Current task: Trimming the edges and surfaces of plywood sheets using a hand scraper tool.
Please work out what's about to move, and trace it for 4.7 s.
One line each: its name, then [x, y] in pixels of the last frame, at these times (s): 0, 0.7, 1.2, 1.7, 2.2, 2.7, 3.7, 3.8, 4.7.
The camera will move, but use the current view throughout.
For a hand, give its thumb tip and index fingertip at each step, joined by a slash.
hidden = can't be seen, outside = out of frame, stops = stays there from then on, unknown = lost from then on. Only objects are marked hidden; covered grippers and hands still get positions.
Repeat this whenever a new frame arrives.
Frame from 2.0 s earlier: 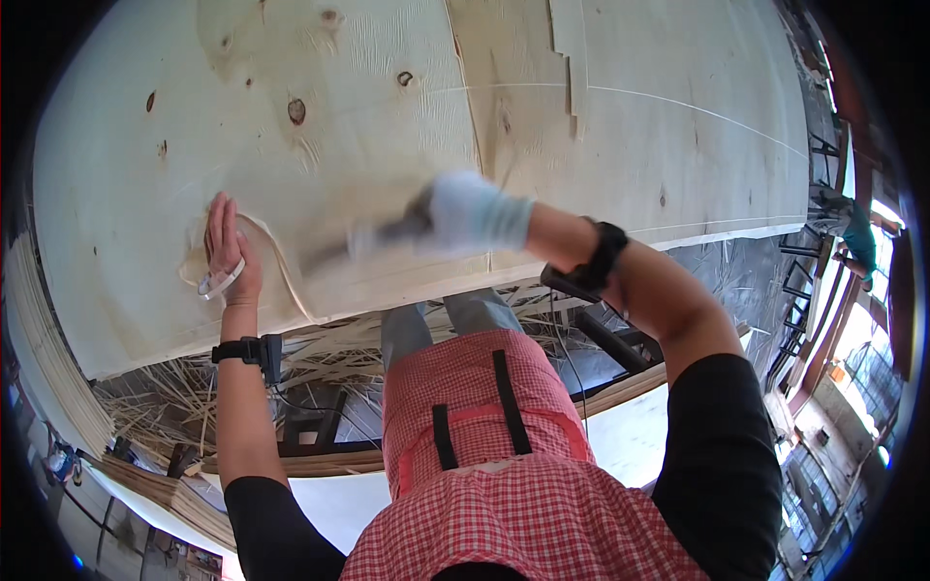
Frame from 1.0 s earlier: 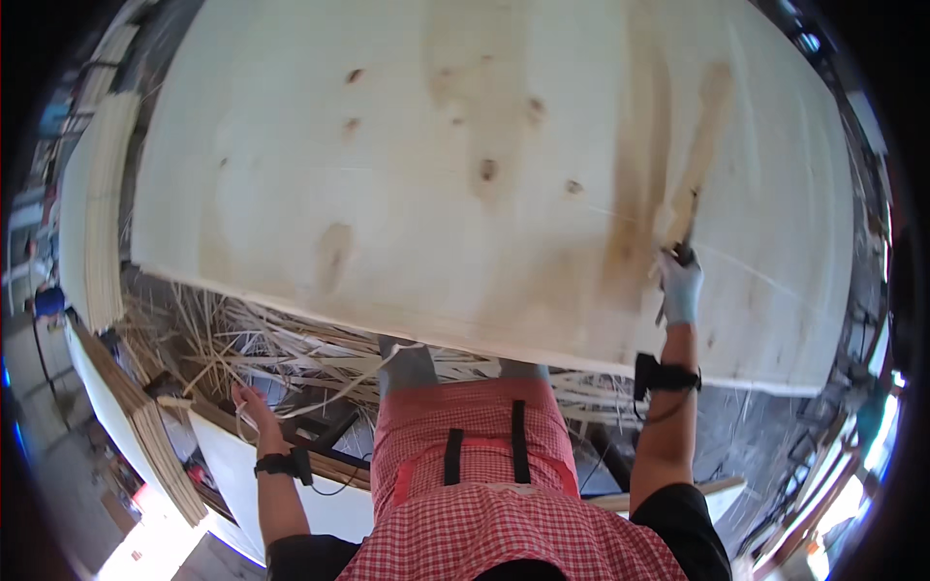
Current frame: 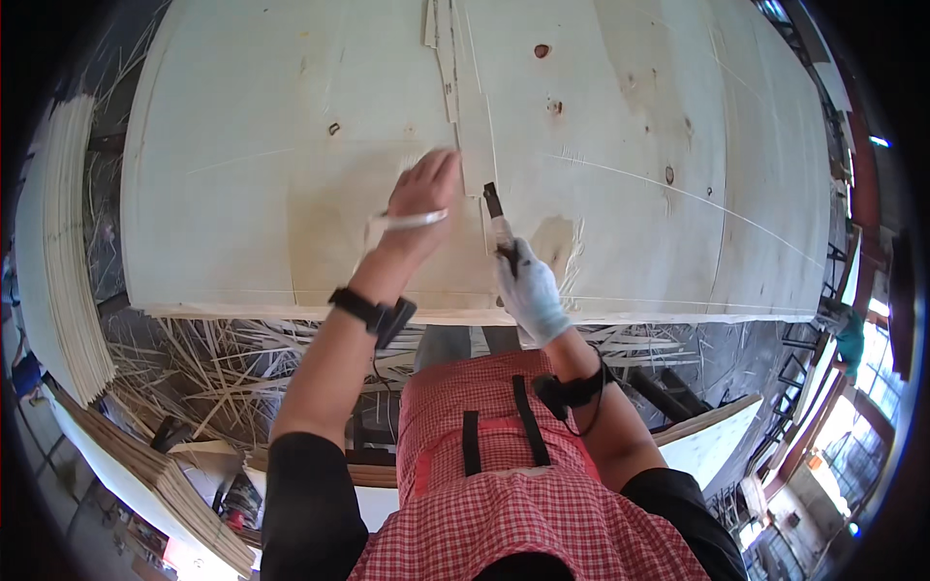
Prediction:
metal hand scraper with taped handle: [506, 244] [534, 176] [504, 114] [463, 92] [383, 53] [461, 93] [722, 165] [723, 166] [717, 190]
thin white tape roll: [410, 222] [403, 272] [452, 264] [285, 190] [279, 167] [340, 254] [671, 174] [690, 141] [667, 219]
left hand: [439, 191]/[449, 160] [457, 244]/[457, 235] [488, 232]/[487, 246] [325, 156]/[327, 170] [325, 151]/[325, 164] [394, 204]/[397, 219] [696, 174]/[697, 186] [710, 157]/[710, 170] [686, 246]/[675, 248]
right hand: [499, 258]/[507, 253] [517, 182]/[516, 188] [483, 105]/[487, 112] [436, 86]/[443, 94] [362, 47]/[376, 50] [448, 87]/[446, 87] [718, 154]/[717, 160] [719, 157]/[717, 161] [701, 187]/[702, 193]

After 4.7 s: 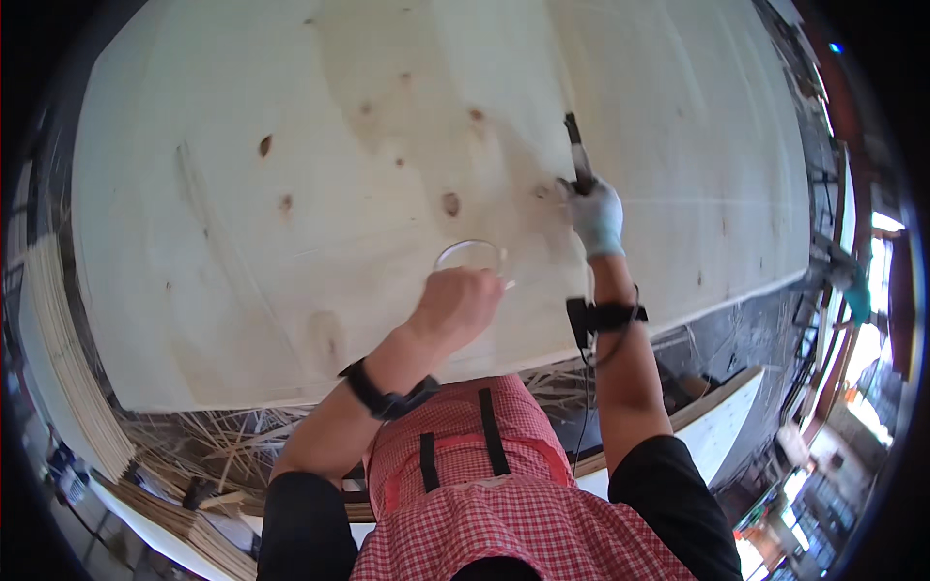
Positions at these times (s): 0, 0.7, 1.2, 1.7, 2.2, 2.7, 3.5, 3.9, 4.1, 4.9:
metal hand scraper with taped handle: [584, 180] [204, 310] [256, 243] [251, 356] [166, 364] [225, 329] [94, 232] [58, 191] [46, 175] [101, 91]
bunch of long veneer strips: [221, 254] [221, 254] [221, 254] [179, 255] [117, 311] [176, 270] hidden hidden hidden [103, 117]
thin white tape roll: [468, 264] [184, 324] [230, 394] [162, 424] [124, 442] [116, 435] [53, 345] [43, 299] [37, 245] hidden
left hand: [503, 292]/[489, 297] [201, 334]/[200, 338] [243, 401]/[243, 399] [167, 418]/[171, 408] [126, 435]/[127, 428] [117, 430]/[120, 431] [52, 339]/[56, 339] [41, 285]/[45, 286] [37, 237]/[41, 238] unknown
right hand: [553, 186]/[564, 191] [199, 327]/[213, 327] [246, 265]/[267, 249] [244, 361]/[253, 360] [164, 371]/[171, 371] [219, 337]/[216, 320] [61, 321]/[65, 326] [44, 211]/[48, 212] [52, 174]/[53, 182] [105, 82]/[106, 86]

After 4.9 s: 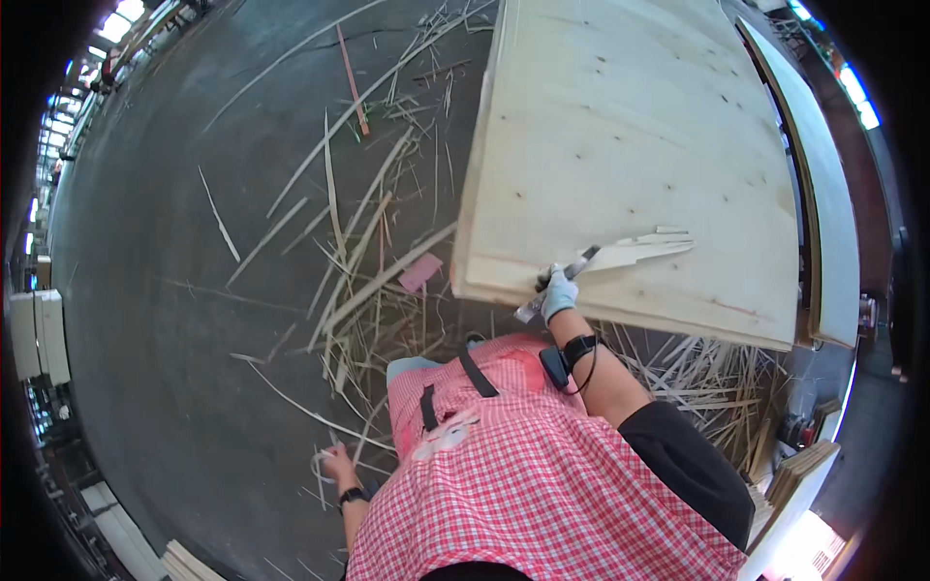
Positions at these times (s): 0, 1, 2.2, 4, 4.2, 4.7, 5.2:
metal hand scraper with taped handle: [561, 280] [543, 176] [545, 49] [628, 192] [603, 171] [626, 151] [662, 165]
bunch of long veneer strips: [628, 253] [614, 216] [612, 50] stops
thin white tape roll: [324, 465] [358, 15] [569, 26] [561, 27] stops
left hand: [343, 442]/[341, 447] [376, 6]/[377, 7] [590, 38]/[597, 44] [577, 31]/[587, 28] stops
right hand: [560, 264]/[556, 272] [538, 159]/[537, 168] [545, 40]/[540, 45] [637, 191]/[632, 198] [620, 176]/[613, 184] [632, 149]/[625, 152] [662, 160]/[659, 170]

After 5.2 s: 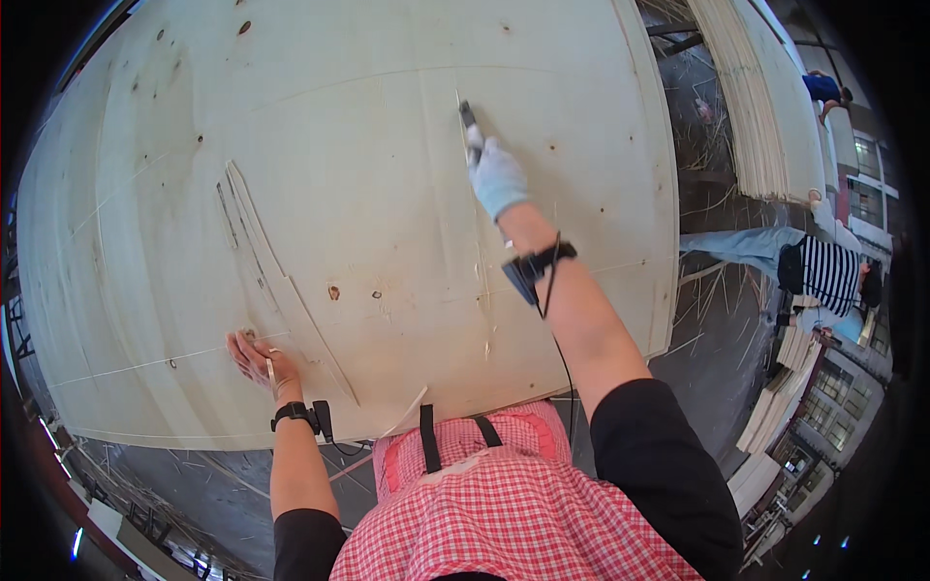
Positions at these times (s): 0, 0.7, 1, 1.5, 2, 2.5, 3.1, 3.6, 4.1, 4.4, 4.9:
metal hand scraper with taped handle: [477, 150] [384, 151] [429, 129] [482, 119] [411, 275] [371, 337] [307, 348] [132, 307] [99, 237] [111, 267] [121, 232]
bunch of long veneer strips: [276, 283] [276, 283] [276, 283] [276, 283] [276, 283] [303, 261] [268, 230] [202, 229] stops
thin white tape roll: [269, 381] [271, 385] [274, 379] [268, 383] [282, 363] [246, 479] [171, 476] [93, 327] [93, 236] [95, 271] [80, 332]
right hand: [470, 151]/[485, 154] [379, 142]/[382, 134] [421, 138]/[429, 137] [473, 128]/[486, 139] [407, 301]/[400, 279] [366, 350]/[381, 338] [293, 353]/[303, 346] [128, 314]/[135, 301] [94, 242]/[101, 233] [106, 279]/[115, 267] [116, 230]/[123, 234]

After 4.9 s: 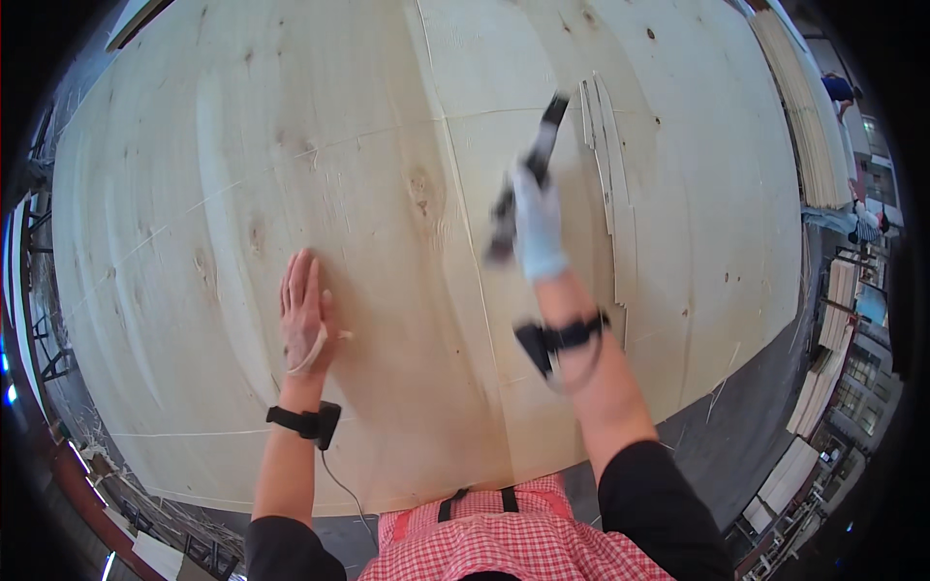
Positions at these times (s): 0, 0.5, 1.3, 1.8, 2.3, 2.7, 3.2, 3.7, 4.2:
metal hand scraper with taped handle: [529, 174] [551, 196] [505, 291] [524, 426] [403, 371] [504, 363] [635, 370] [637, 398] [754, 329]
bunch of long veneer strips: [612, 196] [612, 196] [612, 196] [612, 196] [612, 196] [612, 196] [622, 238] [553, 326] [452, 453]
thin white tape roll: [307, 350] [299, 335] [358, 484] [296, 424] [294, 425] [296, 420] [442, 496] [612, 450] [697, 276]
left hand: [324, 299]/[325, 263] [311, 278]/[311, 253] [382, 447]/[385, 434] [301, 377]/[293, 354] [295, 381]/[289, 357] [298, 379]/[291, 356] [484, 477]/[498, 458] [641, 407]/[654, 390] [718, 282]/[704, 283]
right hand: [515, 168]/[518, 179] [541, 154]/[562, 163] [500, 296]/[517, 297] [509, 427]/[522, 415] [410, 374]/[417, 362] [503, 374]/[518, 374] [623, 378]/[627, 380] [627, 414]/[628, 409] [747, 325]/[745, 319]

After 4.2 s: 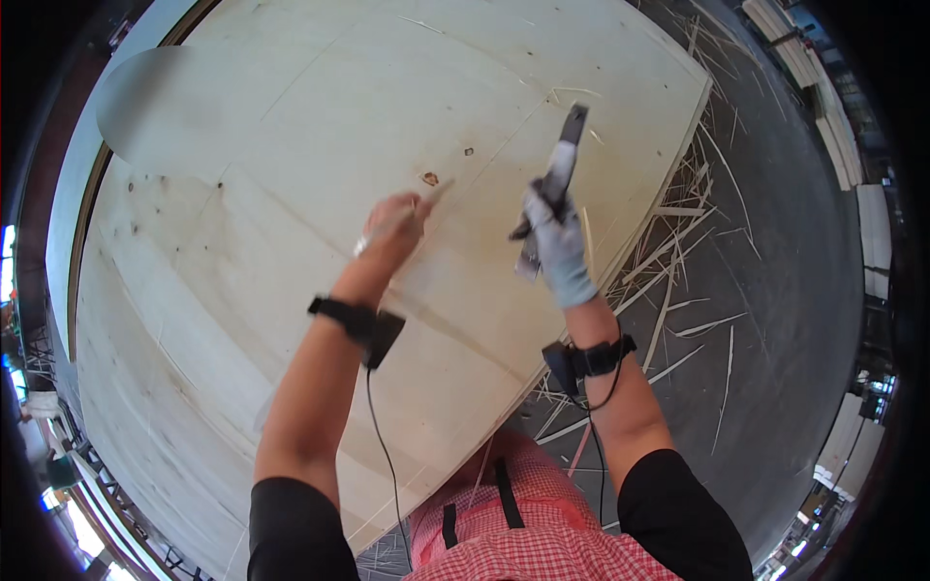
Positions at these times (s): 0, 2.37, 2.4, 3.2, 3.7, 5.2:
metal hand scraper with taped handle: [554, 186] [325, 333] [327, 333] [337, 377] [313, 383] [364, 309]
bunch of long veneer strips: [269, 407] [269, 407] [269, 407] [226, 452] [239, 448] [239, 448]
thin white tape roll: [381, 232] [290, 430] [292, 430] [296, 457] [298, 420] [383, 512]
left hand: [428, 200]/[421, 218] [310, 406]/[312, 414] [311, 405]/[313, 414] [325, 467]/[330, 460] [331, 432]/[332, 434] [388, 512]/[404, 510]
right hand: [521, 199]/[521, 190] [303, 320]/[314, 331] [304, 320]/[315, 331] [321, 384]/[328, 382] [323, 386]/[316, 370] [360, 326]/[381, 320]

